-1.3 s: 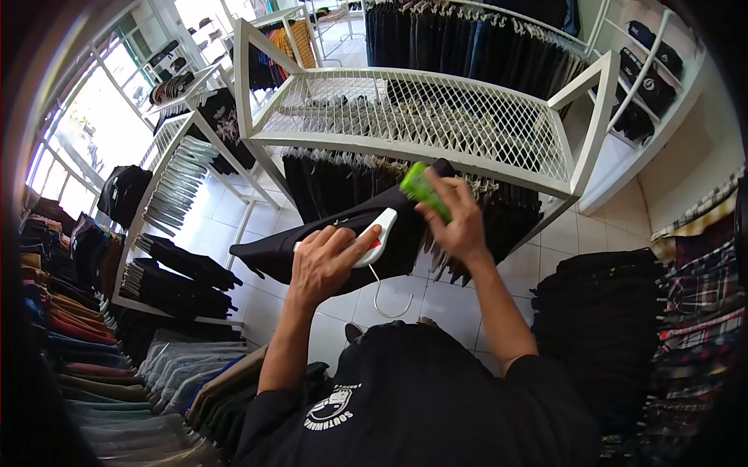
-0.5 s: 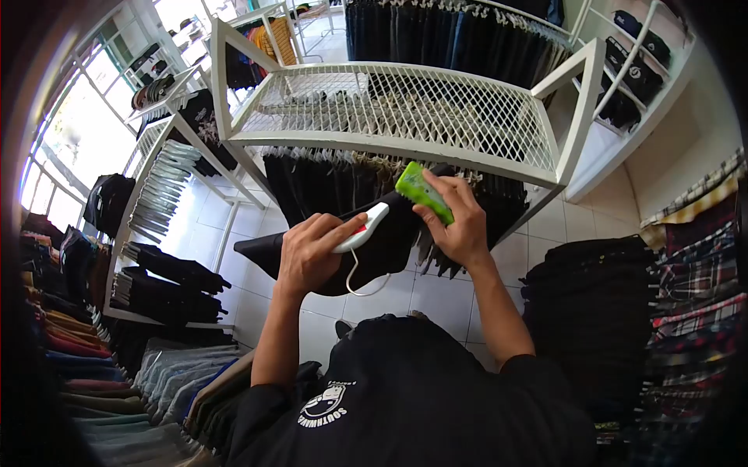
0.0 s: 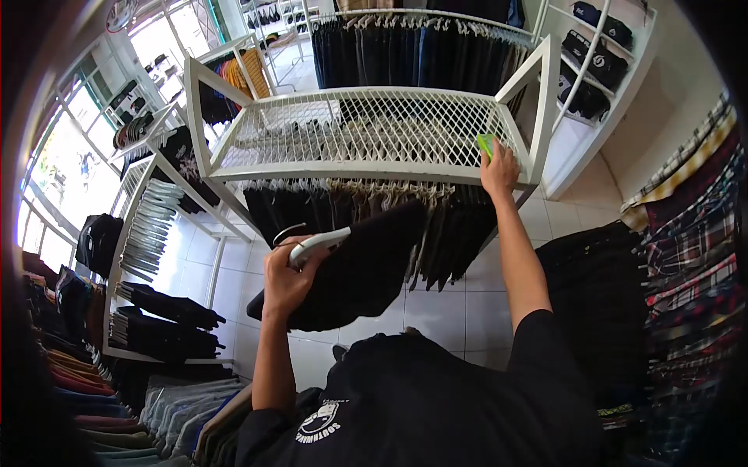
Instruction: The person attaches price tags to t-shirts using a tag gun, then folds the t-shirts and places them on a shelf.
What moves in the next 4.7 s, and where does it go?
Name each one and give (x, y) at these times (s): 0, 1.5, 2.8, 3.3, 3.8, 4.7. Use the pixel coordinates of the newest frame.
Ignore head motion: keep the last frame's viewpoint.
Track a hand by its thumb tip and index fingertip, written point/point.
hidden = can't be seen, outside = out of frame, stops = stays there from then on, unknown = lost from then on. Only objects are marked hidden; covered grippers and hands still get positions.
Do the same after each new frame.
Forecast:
black t-shirt with red logo: (356, 274) (241, 306) (344, 94) (353, 136) (351, 136) (345, 137)
white hanger with red label: (313, 245) (210, 244) (351, 4) (365, 69) (368, 69) (355, 82)
left hand: (321, 253)/(317, 240) (197, 260)/(200, 254) (295, 28)/(279, 34) (328, 78)/(313, 86) (318, 72)/(320, 87) (314, 77)/(310, 85)
right hand: (483, 152)/(495, 135) (288, 230)/(274, 204) (400, 22)/(408, 21) (397, 80)/(405, 80) (375, 73)/(378, 67) (385, 86)/(386, 84)

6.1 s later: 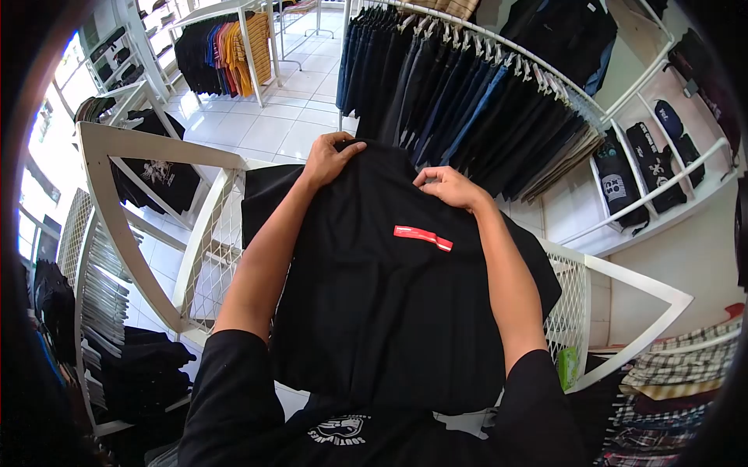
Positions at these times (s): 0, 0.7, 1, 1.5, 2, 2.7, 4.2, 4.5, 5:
black t-shirt with red logo: (392, 286) (395, 288) (400, 290) (396, 292) (398, 294) (395, 302) (391, 363) (391, 360) (401, 339)
left hand: (363, 145)/(355, 146) (354, 152)/(344, 141) (368, 312)/(359, 292) (375, 342)/(358, 316) (373, 341)/(345, 339) (369, 367)/(353, 356) outside (302, 449)/(297, 437) (278, 400)/(285, 389)
right hand: (421, 190)/(413, 191) (520, 258)/(530, 249) (526, 294)/(534, 292) (529, 292)/(528, 294) (470, 298)/(482, 293) (461, 300)/(465, 307) (390, 465)/(389, 460) outside (450, 423)/(446, 419)

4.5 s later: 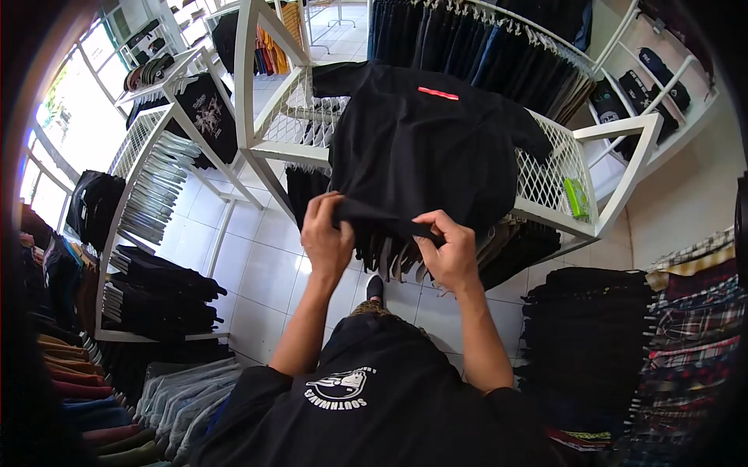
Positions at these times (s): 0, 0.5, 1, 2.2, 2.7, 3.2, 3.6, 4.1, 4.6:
black t-shirt with red logo: (421, 158) (428, 160) (434, 137) (422, 118) stops
white hanger with red label: hidden (376, 184) (376, 184) (349, 193) (216, 274) (150, 293) (127, 286) (121, 275) (125, 269)
left hand: (339, 220)/(339, 196) (333, 146)/(341, 139) (370, 131)/(378, 125) (350, 218)/(355, 215) (209, 288)/(214, 278) (160, 298)/(150, 295) (139, 296)/(139, 291) (125, 284)/(127, 279) (125, 275)/(129, 270)
right hand: (420, 230)/(422, 218) (472, 172)/(469, 174) (395, 152)/(418, 154) (339, 280)/(349, 262) (306, 244)/(295, 251) (177, 295)/(181, 293) (145, 291)/(146, 286) (126, 278)/(126, 272) (133, 273)/(134, 268)

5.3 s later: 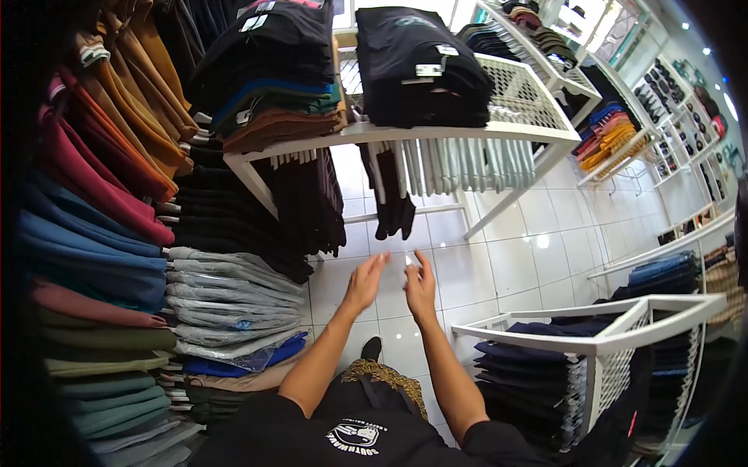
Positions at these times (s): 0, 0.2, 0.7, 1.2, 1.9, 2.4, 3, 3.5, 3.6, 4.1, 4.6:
black t-shirt with red logo: (619, 420) (619, 420) (619, 420) (601, 430) (580, 454) (587, 441) (589, 443) (578, 421) (574, 419) (601, 424) (608, 449)
left hand: (380, 259)/(385, 255) (438, 316)/(440, 312) (546, 454)/(548, 444) (612, 422)/(625, 405) (569, 426)/(571, 425) (593, 420)/(592, 411) (623, 422)/(622, 414) (653, 368)/(654, 356) (650, 362)/(648, 348) (677, 372)/(675, 364) unknown
right hand: (408, 266)/(414, 251) (468, 340)/(475, 325) outside outside outside outside outside (634, 437)/(634, 439) (631, 434)/(628, 437) (655, 449)/(650, 449) unknown

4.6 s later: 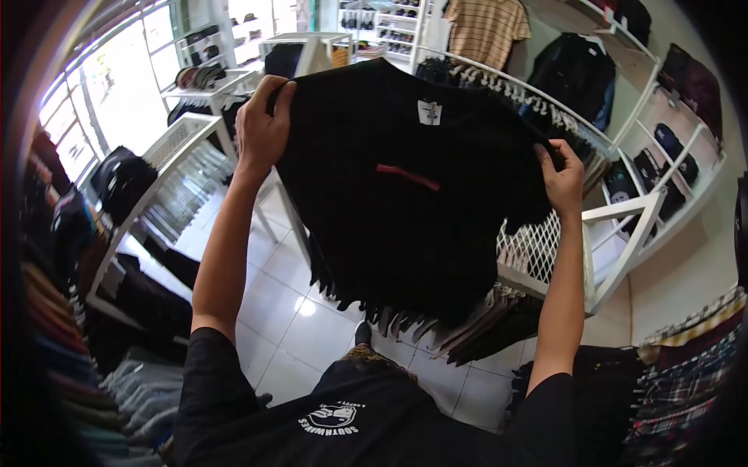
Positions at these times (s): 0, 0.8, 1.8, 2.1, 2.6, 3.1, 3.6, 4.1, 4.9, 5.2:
black t-shirt with red logo: (403, 198) (227, 293) (232, 301) (197, 279) (252, 290) (350, 263) (341, 246) (294, 221) (421, 273) (448, 248)
left hand: (292, 84)/(286, 83) (97, 216)/(98, 216) (160, 191)/(180, 173) (144, 231)/(177, 213) (206, 252)/(214, 238) (369, 167)/(373, 174) (366, 116)/(375, 119) (243, 32)/(261, 29) (263, 117)/(265, 113) (288, 87)/(281, 84)
right hand: (538, 147)/(541, 147) (351, 132)/(358, 125) (346, 317)/(338, 294) (261, 234)/(263, 203) (263, 214)/(261, 216) (378, 274)/(388, 256) (364, 296)/(368, 283) (394, 310)/(400, 302) (587, 284)/(585, 273) (617, 271)/(610, 265)

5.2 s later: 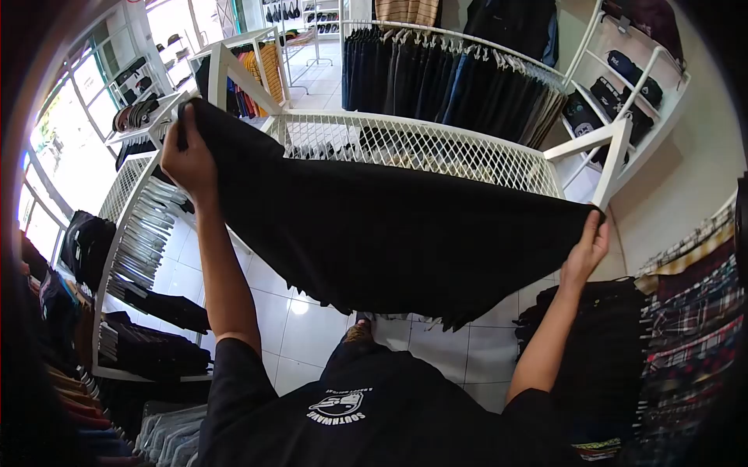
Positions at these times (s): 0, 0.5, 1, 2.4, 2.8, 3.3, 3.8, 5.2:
black t-shirt with red logo: (386, 233) (403, 127) (402, 191) (361, 199) (361, 196) (361, 189) (361, 190) (354, 184)
left hand: (189, 110)/(184, 108) (298, 4)/(290, 7) (329, 74)/(326, 81) (282, 161)/(294, 157) (293, 124)/(295, 118) (276, 121)/(275, 121) (280, 118)/(274, 119) (315, 141)/(302, 124)
right hand: (595, 212)/(586, 206) (553, 83)/(553, 89) (500, 126)/(504, 132) (328, 139)/(341, 128) (342, 136)/(340, 135) (358, 129)/(357, 127) (343, 146)/(341, 145) (329, 148)/(349, 130)

